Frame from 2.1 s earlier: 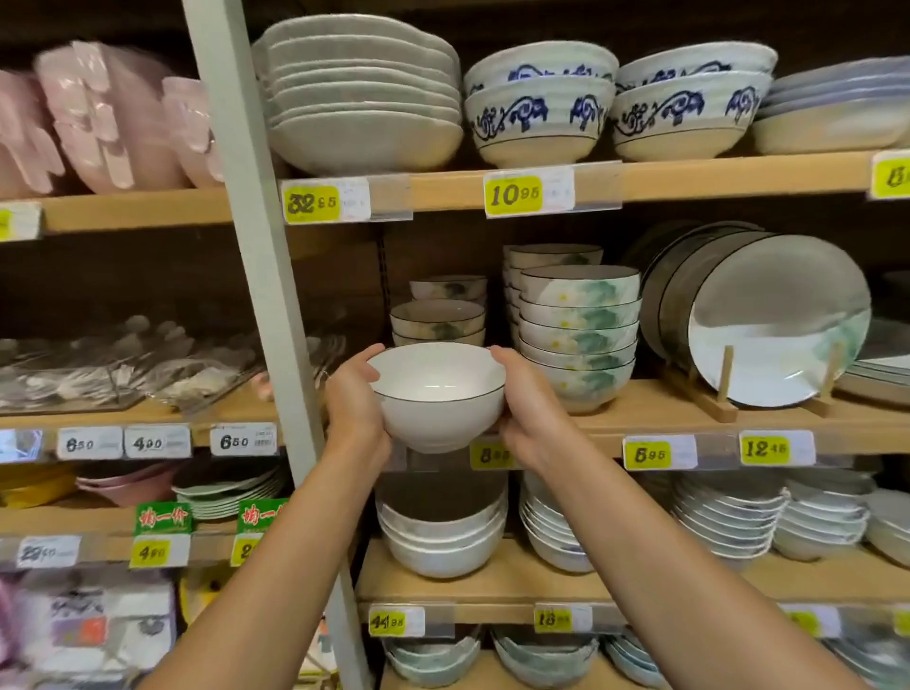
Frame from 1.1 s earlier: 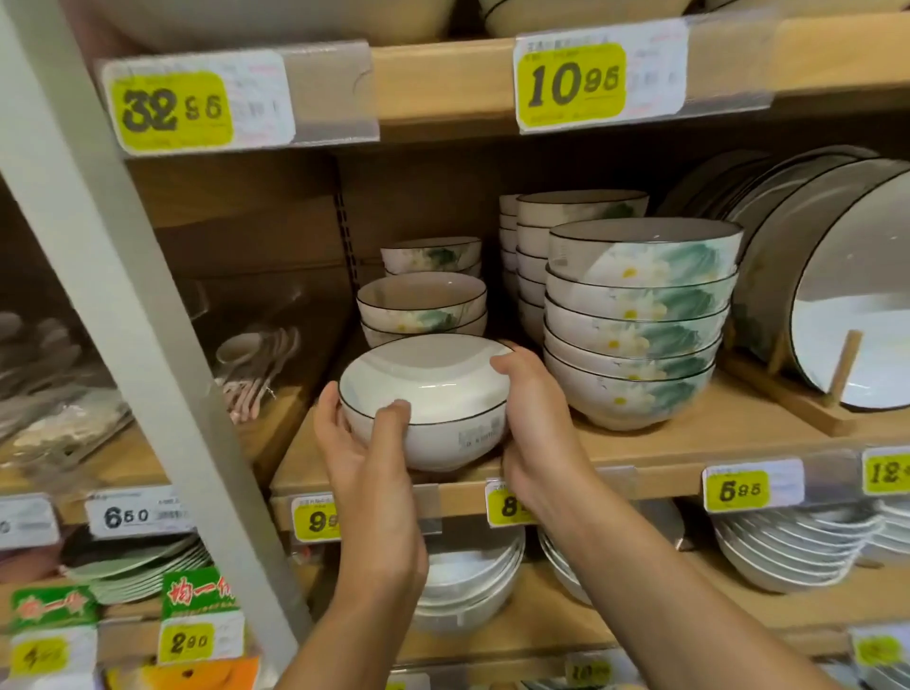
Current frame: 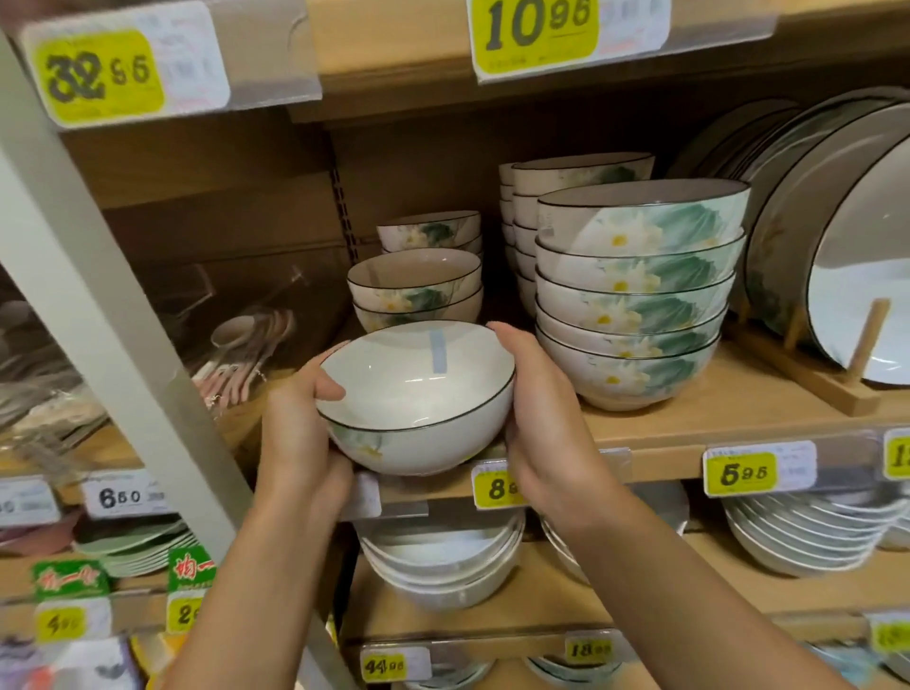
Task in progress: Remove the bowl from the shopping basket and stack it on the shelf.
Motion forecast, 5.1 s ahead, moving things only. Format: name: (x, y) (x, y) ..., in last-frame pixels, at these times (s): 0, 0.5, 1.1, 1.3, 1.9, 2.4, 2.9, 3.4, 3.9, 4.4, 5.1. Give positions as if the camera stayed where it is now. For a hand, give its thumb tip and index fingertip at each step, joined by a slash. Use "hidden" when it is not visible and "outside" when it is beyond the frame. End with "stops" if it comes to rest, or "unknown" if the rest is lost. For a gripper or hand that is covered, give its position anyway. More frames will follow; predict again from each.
white bowl with green floral pattern: (417, 397) (400, 397) (398, 392) (403, 388) (403, 221) (414, 261) (422, 260) (405, 259) stops
left hand: (344, 397)/(371, 348) (350, 406)/(334, 358) (266, 357)/(307, 356) (318, 379)/(336, 350) (312, 166)/(336, 189) (334, 249)/(351, 248) (338, 245)/(356, 247) (291, 236)/(326, 254) outside outside outside
right hand: (491, 330)/(469, 324) (476, 348)/(467, 321) (473, 340)/(457, 320) (483, 336)/(484, 312) (453, 162)/(479, 160) (459, 211)/(480, 210) (465, 219)/(479, 221) (462, 234)/(467, 251) (324, 680)/outside outside outside

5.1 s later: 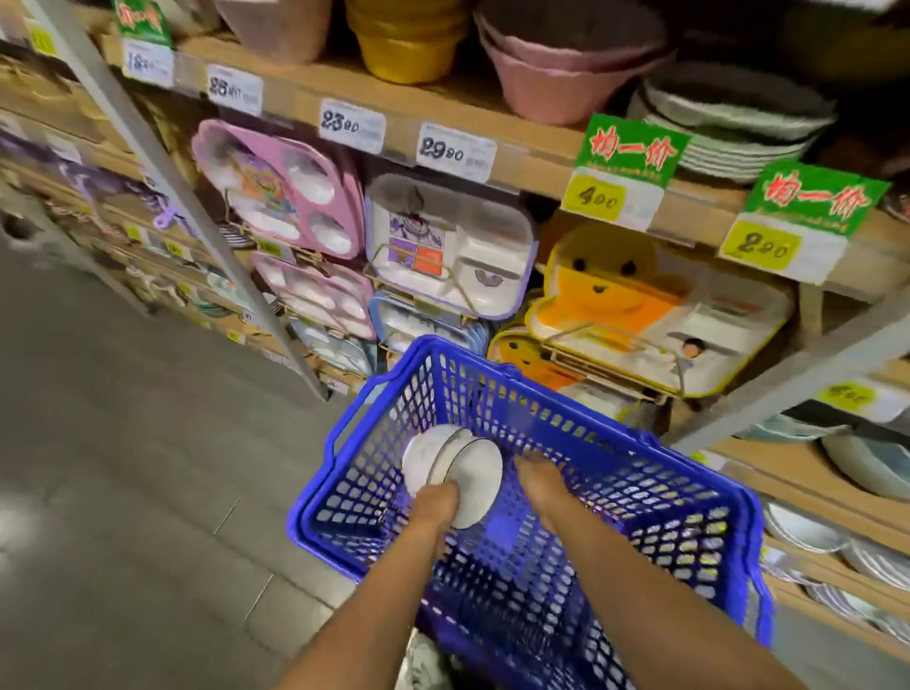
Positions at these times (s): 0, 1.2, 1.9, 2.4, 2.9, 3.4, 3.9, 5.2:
white bowl with green floral pattern: (471, 481) (483, 419) outside outside outside outside outside outside
left hand: (450, 489)/(446, 495) (464, 420)/(435, 390) outside unknown
right hand: (516, 459)/(517, 457) (555, 409)/(553, 367) unknown

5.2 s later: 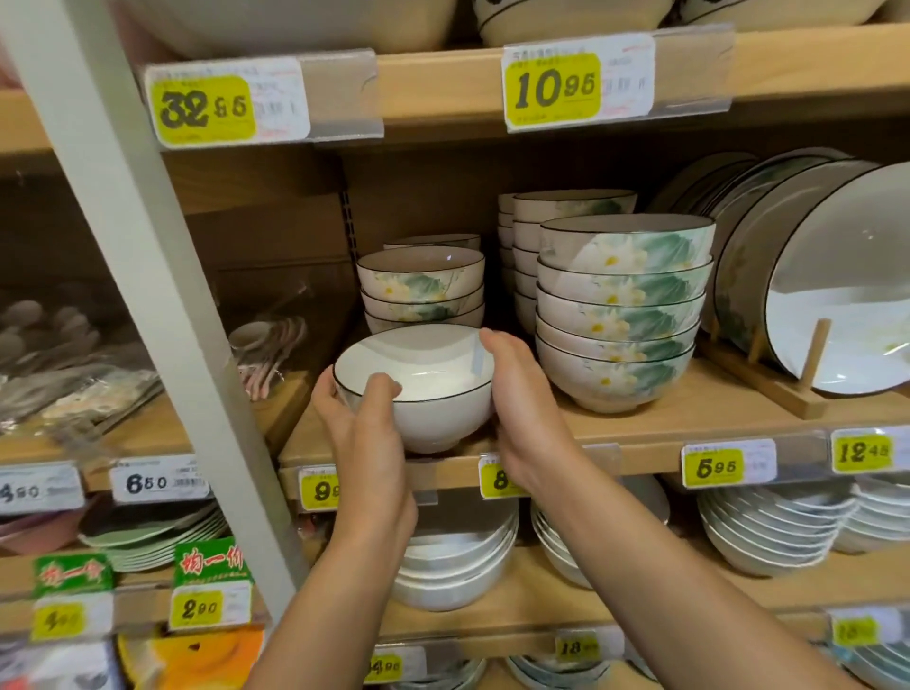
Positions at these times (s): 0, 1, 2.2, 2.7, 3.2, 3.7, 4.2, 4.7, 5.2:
left hand: (392, 386)/(355, 358) (344, 354)/(360, 352) (282, 352)/(290, 344) outside outside outside outside outside outside
right hand: (481, 336)/(469, 331) (478, 324)/(469, 326) (499, 323)/(505, 321) outside outside outside outside outside outside

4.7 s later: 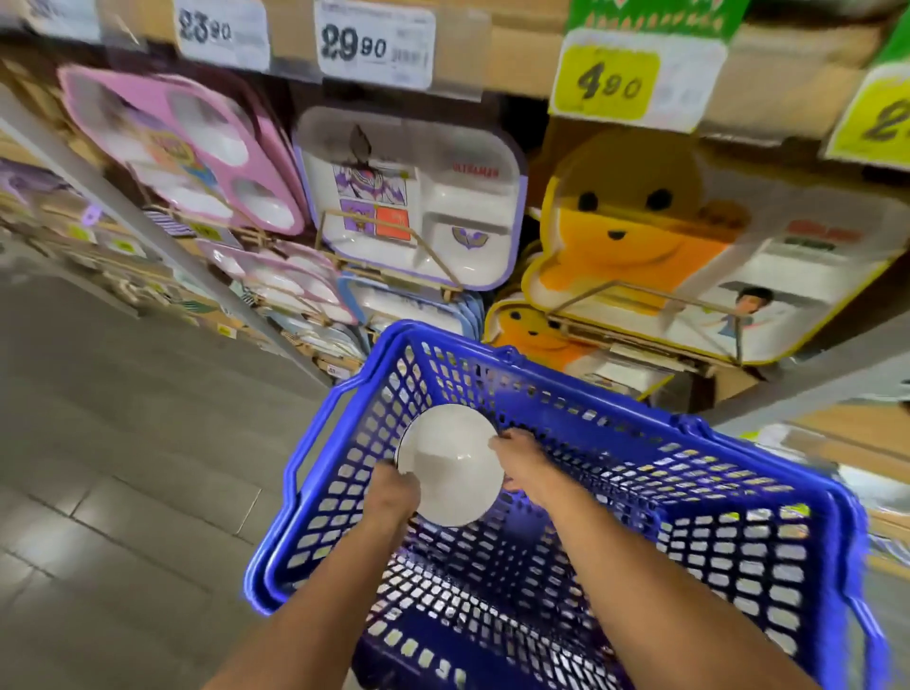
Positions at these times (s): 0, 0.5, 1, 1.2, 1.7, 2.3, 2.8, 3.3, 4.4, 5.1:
white bowl with green floral pattern: (451, 464) (449, 419) (802, 447) hidden hidden hidden hidden hidden hidden hidden
left hand: (406, 481)/(403, 472) (383, 437)/(384, 381) (527, 423)/(693, 220) unknown
right hand: (492, 446)/(486, 450) (521, 445)/(527, 466) outside unknown

